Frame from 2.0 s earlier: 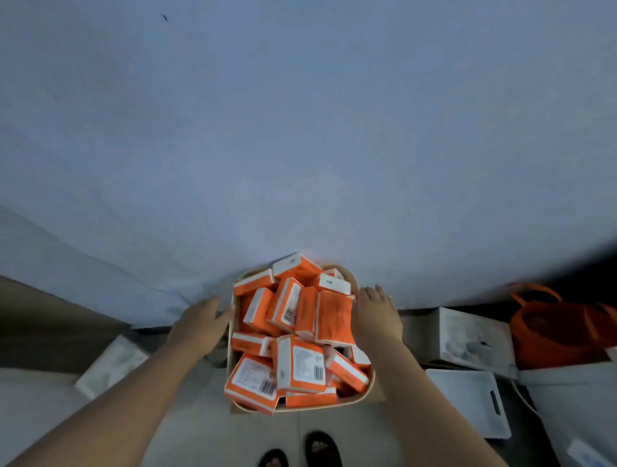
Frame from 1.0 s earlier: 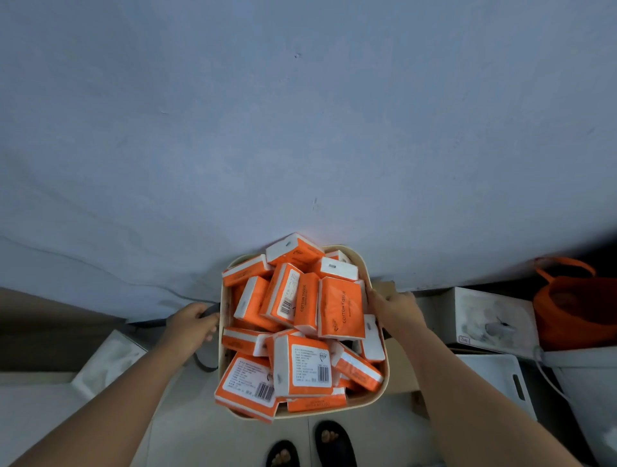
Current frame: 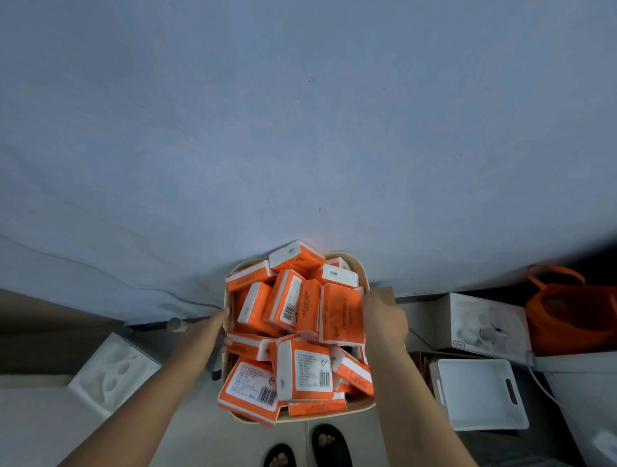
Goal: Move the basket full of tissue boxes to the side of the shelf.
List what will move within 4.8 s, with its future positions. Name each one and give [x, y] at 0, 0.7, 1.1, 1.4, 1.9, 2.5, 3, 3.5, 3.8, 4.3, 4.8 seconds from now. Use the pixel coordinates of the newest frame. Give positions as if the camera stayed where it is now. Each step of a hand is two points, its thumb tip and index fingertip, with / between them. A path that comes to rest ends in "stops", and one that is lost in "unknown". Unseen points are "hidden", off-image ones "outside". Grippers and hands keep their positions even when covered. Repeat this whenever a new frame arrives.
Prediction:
beige basket of tissue packs: [301, 337] [288, 345] [213, 376] outside hidden hidden hidden hidden hidden hidden hidden
left hand: [232, 307]/[227, 328] [258, 321]/[249, 308] [161, 372]/[151, 331] outside unknown
right hand: [371, 295]/[365, 305] [301, 306]/[349, 294] [208, 327]/[293, 283] outside/[149, 323] unknown

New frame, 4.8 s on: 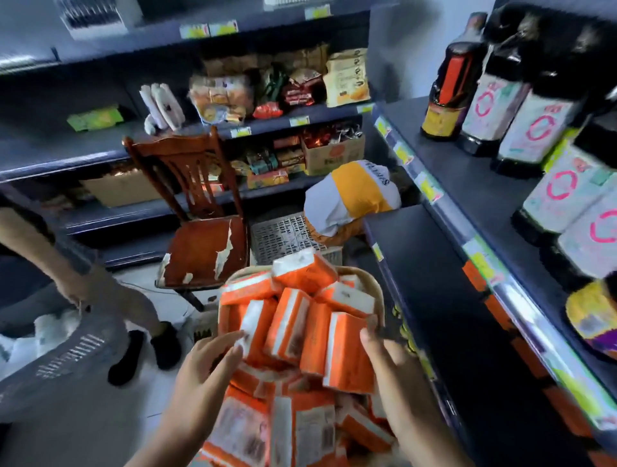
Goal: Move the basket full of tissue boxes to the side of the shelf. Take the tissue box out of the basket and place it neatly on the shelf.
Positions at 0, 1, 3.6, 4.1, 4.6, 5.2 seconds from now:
beige basket of tissue packs: [301, 371] [323, 283] [326, 295] stops
orange tissue pack: [349, 352] [349, 352] [349, 352] [339, 284] [344, 272] [379, 264]
orange tissue pack: [304, 428] [304, 428] [304, 428] [304, 428] [333, 302] [344, 287]
left hand: [236, 346]/[249, 332] [296, 268]/[304, 273] unknown
right hand: [363, 325]/[359, 344] [350, 246]/[355, 268] [346, 288]/[346, 280] [339, 277]/[348, 265] [332, 283]/[346, 275] [360, 272]/[368, 268]

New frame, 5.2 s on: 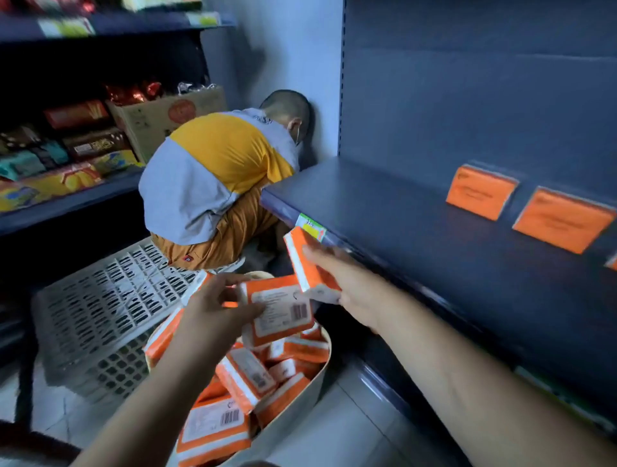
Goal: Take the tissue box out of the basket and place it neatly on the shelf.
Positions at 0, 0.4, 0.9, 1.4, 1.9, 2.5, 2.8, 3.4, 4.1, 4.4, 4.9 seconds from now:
orange tissue pack: [312, 266] [592, 276] outside [581, 201] [562, 222] [562, 229] [558, 229] [551, 227] [543, 225] stops
orange tissue pack: [277, 309] [472, 240] [488, 198] [479, 192] [475, 196] [486, 205] [488, 196] [470, 191] [468, 197] stops
orange tissue pack: [301, 350] [301, 350] [301, 350] [301, 350] [301, 350] [301, 350] [301, 350] [301, 350] [301, 350] [301, 350] [282, 348]
left hand: [263, 308]/[254, 285] [445, 250]/[448, 224] [487, 201]/[480, 171] [460, 199]/[469, 166] [450, 197]/[469, 182] [477, 195]/[459, 191] [528, 202]/[480, 189] [505, 193]/[456, 191] [431, 208]/[390, 180] [273, 297]/[247, 282] [227, 402]/[256, 362]
right hand: [298, 256]/[310, 248] [589, 271]/[590, 252] outside [583, 211]/[598, 206] [566, 233]/[596, 223] [573, 244]/[601, 239] [573, 242]/[602, 237] [567, 241]/[594, 238] [439, 227]/[448, 207] [312, 288]/[323, 259] [296, 354]/[298, 336]

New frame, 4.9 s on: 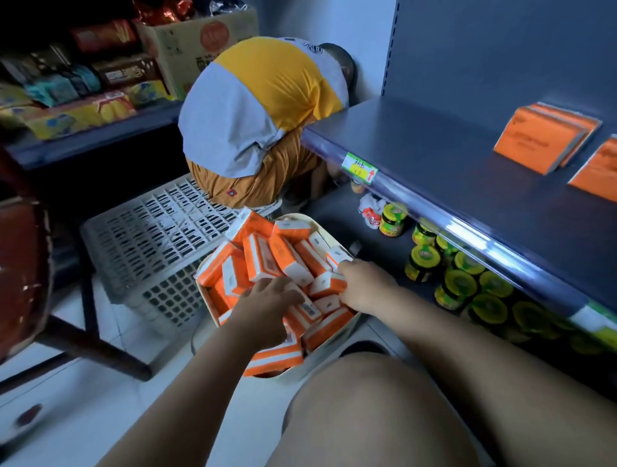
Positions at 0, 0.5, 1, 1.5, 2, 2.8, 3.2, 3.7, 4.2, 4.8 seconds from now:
orange tissue pack: [301, 310] [298, 258] [497, 192] outside outside outside outside outside stops
orange tissue pack: [329, 283] [345, 259] [566, 197] outside outside outside outside outside stops
left hand: [280, 326]/[305, 293] [291, 266]/[288, 265] [484, 209]/[460, 205] outside outside outside outside outside [464, 210]/[424, 163] [275, 285]/[260, 266]
right hand: [342, 289]/[342, 274] [346, 256]/[356, 254] [572, 207]/[579, 207] outside outside outside outside outside [508, 163]/[508, 137] [308, 263]/[319, 258]

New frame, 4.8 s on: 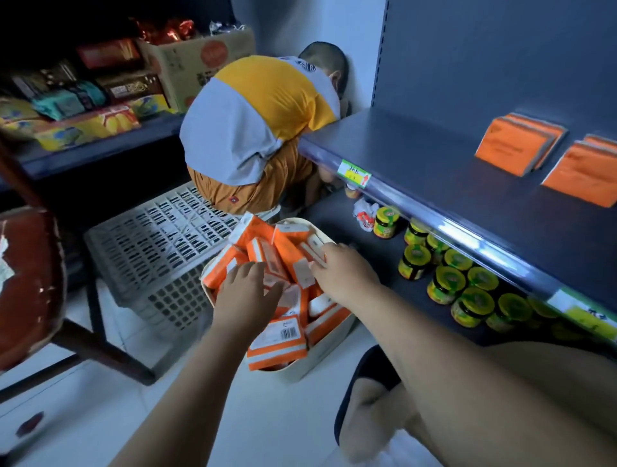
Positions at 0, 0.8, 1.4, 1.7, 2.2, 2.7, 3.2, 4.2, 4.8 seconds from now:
orange tissue pack: [265, 258] [275, 237] [507, 154] outside outside outside outside outside outside
orange tissue pack: [294, 259] [317, 247] [559, 184] outside outside outside outside outside outside
left hand: [281, 282]/[265, 265] [275, 247]/[264, 234] [483, 171]/[476, 159] outside outside outside outside outside outside
right hand: [311, 260]/[320, 256] [327, 241]/[329, 249] [543, 219]/[550, 211] outside outside outside outside outside outside

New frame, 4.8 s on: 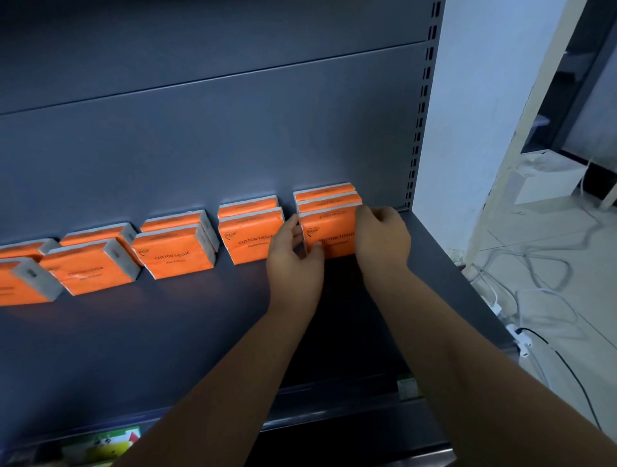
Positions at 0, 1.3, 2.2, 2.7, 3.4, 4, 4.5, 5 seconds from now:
orange tissue pack: outside outside outside outside outside [80, 306] [127, 281] [148, 279]
orange tissue pack: outside outside outside outside outside [226, 267] [243, 251] [219, 266]

